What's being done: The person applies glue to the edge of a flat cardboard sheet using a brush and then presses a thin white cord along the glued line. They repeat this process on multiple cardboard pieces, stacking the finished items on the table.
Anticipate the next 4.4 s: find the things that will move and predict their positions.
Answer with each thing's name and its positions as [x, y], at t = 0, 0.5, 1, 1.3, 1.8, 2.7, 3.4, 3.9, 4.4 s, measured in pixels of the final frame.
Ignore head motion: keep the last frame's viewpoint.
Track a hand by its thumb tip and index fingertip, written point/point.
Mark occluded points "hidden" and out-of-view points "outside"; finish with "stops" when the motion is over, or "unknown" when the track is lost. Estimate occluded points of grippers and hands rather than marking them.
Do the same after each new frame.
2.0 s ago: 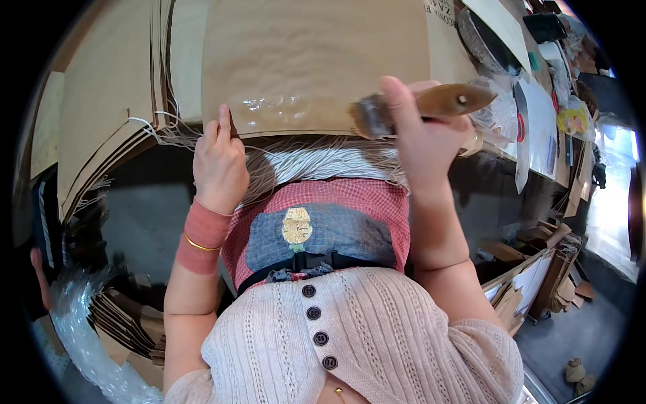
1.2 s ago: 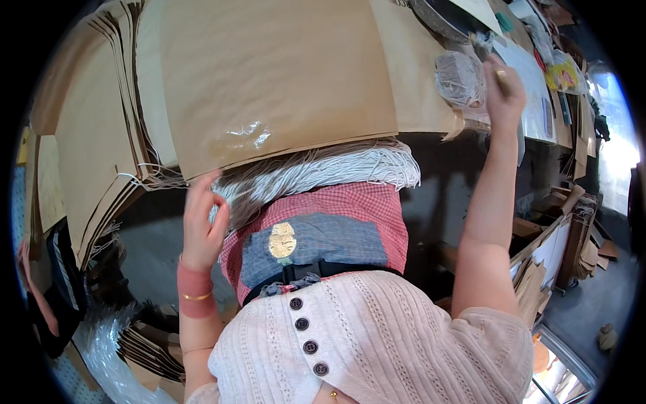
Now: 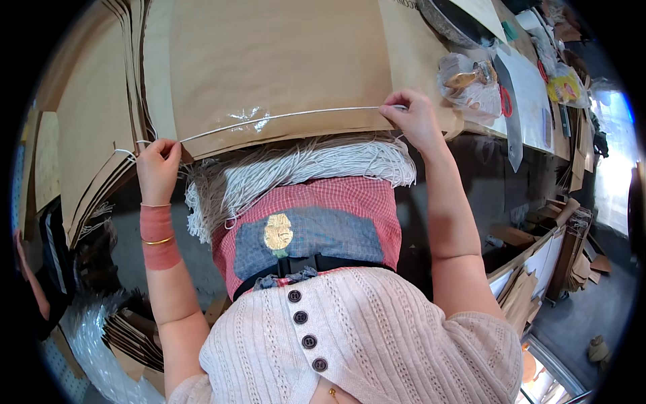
wooden-handled glue brush: [468, 79] [468, 79] [468, 79] [468, 79] [468, 79] [468, 79] [485, 81] [490, 29] [508, 32]
flat brown paper bag: [281, 66] [281, 66] [273, 56] [272, 62] [265, 40] [78, 120] [90, 106] stops
thin white cord: [283, 115] [294, 115] [350, 108] [385, 107] [281, 108] [138, 142] hidden hidden hidden
left hand: [176, 144]/[174, 145] [205, 152]/[212, 127] [212, 129]/[204, 127] [287, 153]/[276, 106] [205, 145]/[185, 123] [68, 225]/[74, 231] [266, 144]/[272, 107] [266, 194]/[263, 168] [240, 203]/[245, 194]
right hand: [382, 108]/[387, 104] [380, 118]/[397, 117] [361, 101]/[365, 98] [300, 129]/[303, 88] [379, 102]/[381, 84] [139, 125]/[138, 113] [486, 86]/[486, 76] [491, 18]/[495, 30] [521, 22]/[516, 28]

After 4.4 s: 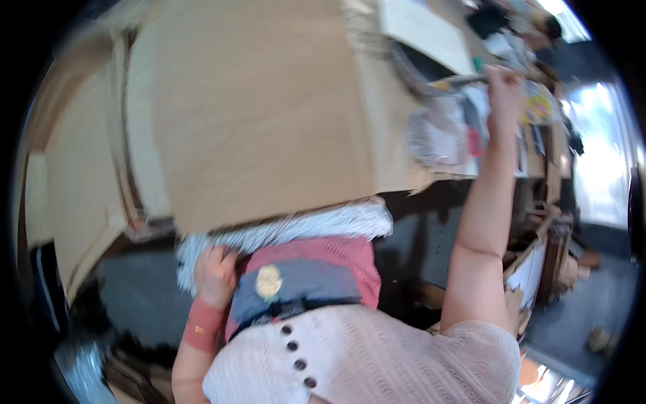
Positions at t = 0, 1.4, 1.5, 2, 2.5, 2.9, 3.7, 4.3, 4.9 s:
wooden-handled glue brush: [474, 80] [360, 172] [370, 166] [447, 140] stops
flat brown paper bag: [257, 111] [257, 111] [257, 111] [257, 111] [257, 111] [257, 111] [258, 126] [264, 133] [250, 91]
thin white cord: hidden hidden hidden [282, 269] [287, 196] [284, 186] [334, 180] [372, 177] [388, 196]
left hand: [231, 262]/[234, 254] [201, 241]/[201, 242] [201, 240]/[200, 243] [257, 322]/[257, 320] [177, 228]/[177, 223] [196, 210]/[191, 208] [209, 209]/[203, 203] [247, 221]/[210, 181] [202, 217]/[204, 220]
right hand: [488, 68]/[482, 75] [354, 166]/[364, 171] [365, 156]/[372, 161] [392, 175]/[381, 154] [390, 181]/[387, 175] [366, 174]/[370, 169] [348, 172]/[348, 172] [314, 194]/[333, 158] [387, 174]/[382, 158]

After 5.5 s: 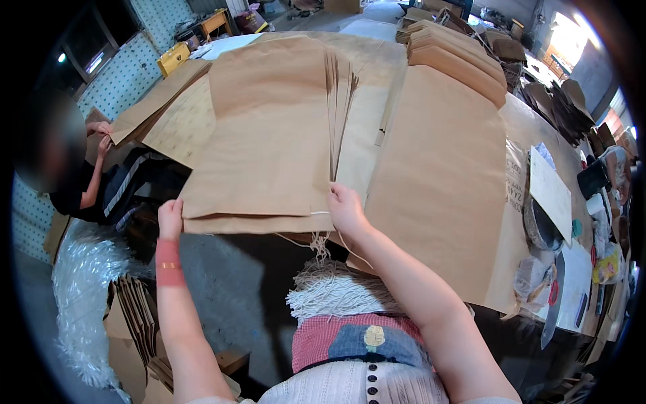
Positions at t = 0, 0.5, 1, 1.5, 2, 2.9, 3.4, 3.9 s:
wooden-handled glue brush: [542, 283] [542, 276] [565, 245] [563, 241] [483, 287] [453, 287] [510, 283] [537, 280]
flat brown paper bag: [264, 136] [275, 152] stops
left hand: [180, 199]/[181, 207] [387, 293]/[401, 277] [400, 284]/[414, 247] [355, 306]/[353, 302] [347, 316]/[346, 316] [354, 282]/[354, 281] [350, 282]/[348, 283] [381, 367]/[377, 362]
right hand: [326, 195]/[323, 184] [538, 286]/[539, 268] [567, 244]/[568, 246] [564, 231]/[563, 242] [483, 296]/[488, 281] [447, 287]/[450, 283] [527, 278]/[521, 275] [412, 343]/[409, 327]

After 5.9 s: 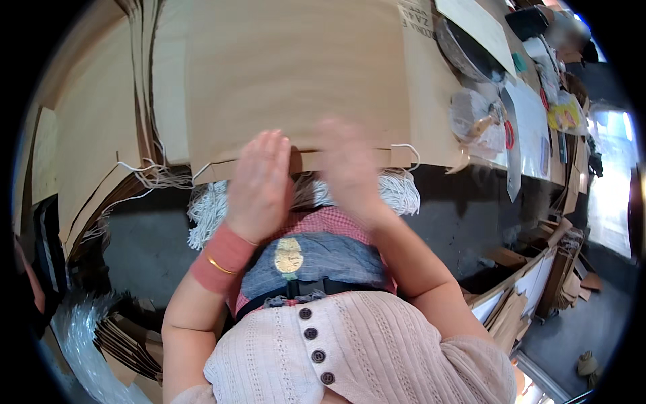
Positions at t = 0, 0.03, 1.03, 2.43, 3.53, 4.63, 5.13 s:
wooden-handled glue brush: [486, 121] [486, 121] [486, 121] [495, 133] [280, 132] [345, 125] [400, 126]
flat brown paper bag: [296, 79] [296, 75] [284, 30] [96, 112] stops
thin white cord: [406, 146] [406, 146] [409, 170] hidden hidden hidden hidden
left hand: [274, 174]/[261, 139] [280, 180]/[265, 139] [215, 168]/[211, 177] [304, 157]/[294, 104] [237, 161]/[231, 122] [225, 158]/[221, 122] [219, 158]/[218, 123]
right hand: [370, 143]/[390, 119] [368, 146]/[389, 121] [417, 143]/[418, 129] [494, 132]/[499, 118] [265, 123]/[270, 129] [305, 119]/[318, 125] [386, 120]/[393, 123]

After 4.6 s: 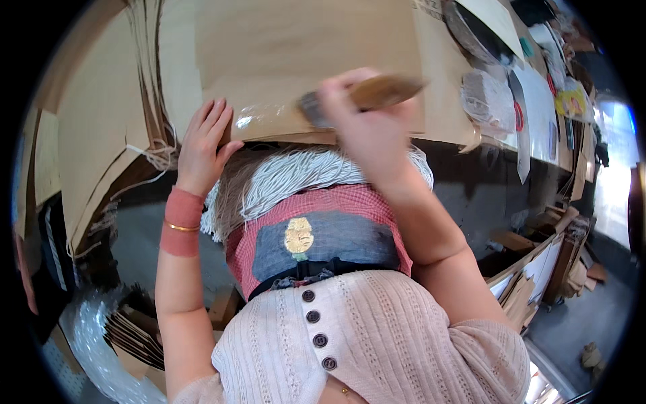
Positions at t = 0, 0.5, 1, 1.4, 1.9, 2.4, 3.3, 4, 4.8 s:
wooden-handled glue brush: [358, 98] [409, 101] [500, 100] stops
flat brown paper bag: [308, 61] [308, 61] [308, 61] [308, 61] [308, 61] [308, 61] [308, 61] [298, 42] [306, 32]
thin white cord: hidden hidden hidden [273, 193] [276, 212] [307, 201] [324, 119] [367, 119] [412, 121]
left hand: [232, 142]/[226, 105] [226, 143]/[223, 107] [261, 184]/[259, 165] [262, 200]/[263, 195] [251, 228]/[250, 227] [164, 236]/[163, 235] [219, 135]/[216, 132] [237, 138]/[231, 133] [259, 149]/[213, 112]
right hand: [317, 94]/[330, 99] [395, 96]/[402, 99] [510, 105]/[505, 89] [438, 149]/[434, 136] [330, 196]/[320, 182] [440, 182]/[434, 174] [411, 120]/[420, 112] [395, 113]/[396, 112] [401, 119]/[427, 102]

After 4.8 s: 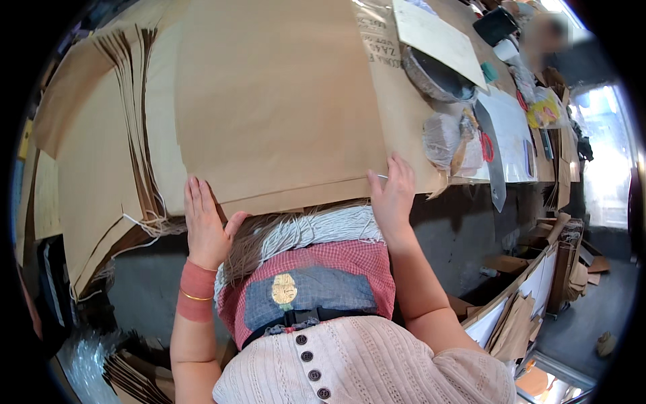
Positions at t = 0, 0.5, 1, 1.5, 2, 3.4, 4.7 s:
wooden-handled glue brush: [464, 139] [464, 139] [464, 139] [464, 139] [464, 139] [464, 146] [300, 194]
flat brown paper bag: [278, 101] [275, 88] [269, 72] [204, 103] [70, 246] [87, 162] [87, 162]
thin white cord: [381, 176] [366, 183] [344, 193] [312, 209] [166, 262] hidden hidden
left hand: [242, 213]/[201, 180] [249, 210]/[207, 176] [251, 204]/[206, 172] [158, 252]/[162, 259] [77, 337]/[75, 330] [275, 214]/[277, 176] [229, 214]/[225, 190]
right hand: [370, 176]/[393, 155] [375, 167]/[388, 158] [385, 163]/[391, 151] [336, 159]/[332, 148] [140, 222]/[119, 206] [468, 158]/[462, 139] [310, 198]/[305, 181]

